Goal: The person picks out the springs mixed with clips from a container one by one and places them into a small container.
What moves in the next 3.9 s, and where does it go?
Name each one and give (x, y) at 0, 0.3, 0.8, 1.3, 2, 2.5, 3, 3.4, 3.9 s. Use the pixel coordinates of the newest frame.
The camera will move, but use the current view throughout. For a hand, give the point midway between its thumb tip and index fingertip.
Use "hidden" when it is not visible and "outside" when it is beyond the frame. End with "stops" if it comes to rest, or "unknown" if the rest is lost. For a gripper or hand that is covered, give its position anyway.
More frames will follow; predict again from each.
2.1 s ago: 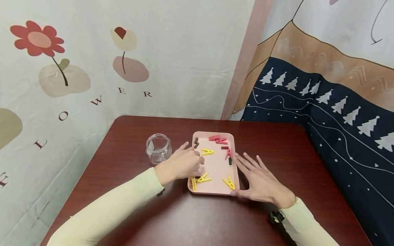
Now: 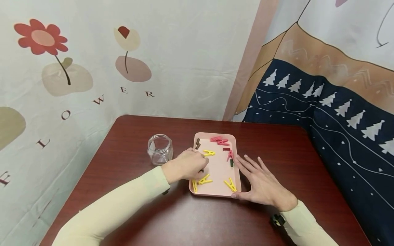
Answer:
dark green spring: (202, 171) (202, 166) (186, 156) (170, 145) (158, 145) (158, 163) hidden hidden hidden
left hand: (197, 171) (195, 167) (187, 159) (163, 147) (152, 146) (154, 145) (161, 145) (171, 148) (184, 152)

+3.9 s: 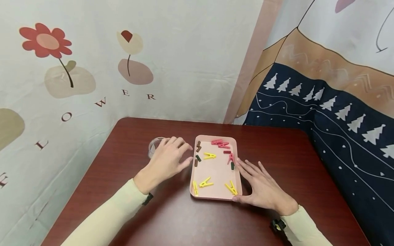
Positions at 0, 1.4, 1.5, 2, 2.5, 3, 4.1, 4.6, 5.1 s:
brown spring: (196, 163) hidden hidden hidden hidden hidden (172, 145) (161, 143) (160, 144)
left hand: (185, 154) (192, 162) (193, 162) (193, 163) (194, 161) (192, 158) (168, 147) (155, 145) (154, 145)

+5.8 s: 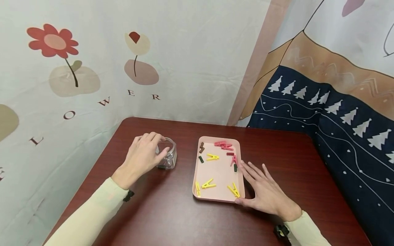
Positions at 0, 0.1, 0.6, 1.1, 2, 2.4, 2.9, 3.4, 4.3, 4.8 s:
left hand: (159, 144) (159, 144) (160, 145) (165, 146) (179, 150) (186, 153) (196, 158) stops

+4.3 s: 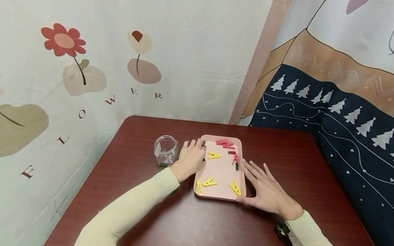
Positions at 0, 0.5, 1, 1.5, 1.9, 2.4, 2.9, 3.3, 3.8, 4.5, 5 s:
dark green spring: (204, 159) (205, 159) hidden hidden hidden (204, 158) (201, 155) (196, 151) (184, 143) (169, 141) (168, 141)
left hand: (199, 156) (199, 155) (198, 153) (198, 153) (199, 155) (199, 155) (196, 155) (191, 152) (178, 144) (163, 142) (161, 142)

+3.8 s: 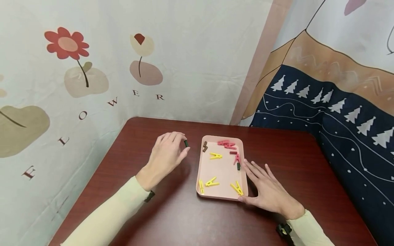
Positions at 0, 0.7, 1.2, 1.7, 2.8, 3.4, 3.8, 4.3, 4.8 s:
dark green spring: (187, 143) (172, 142) (170, 142) hidden hidden hidden hidden hidden hidden
left hand: (180, 145) (165, 142) (164, 143) (164, 142) (164, 142) (172, 143) (185, 144) (200, 146) (204, 144)

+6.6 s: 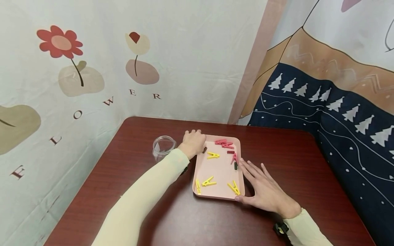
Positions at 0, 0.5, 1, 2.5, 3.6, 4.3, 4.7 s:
brown spring: hidden hidden hidden (188, 138) (167, 139) hidden hidden
left hand: (200, 144) (198, 143) (199, 142) (182, 141) (162, 142) stops

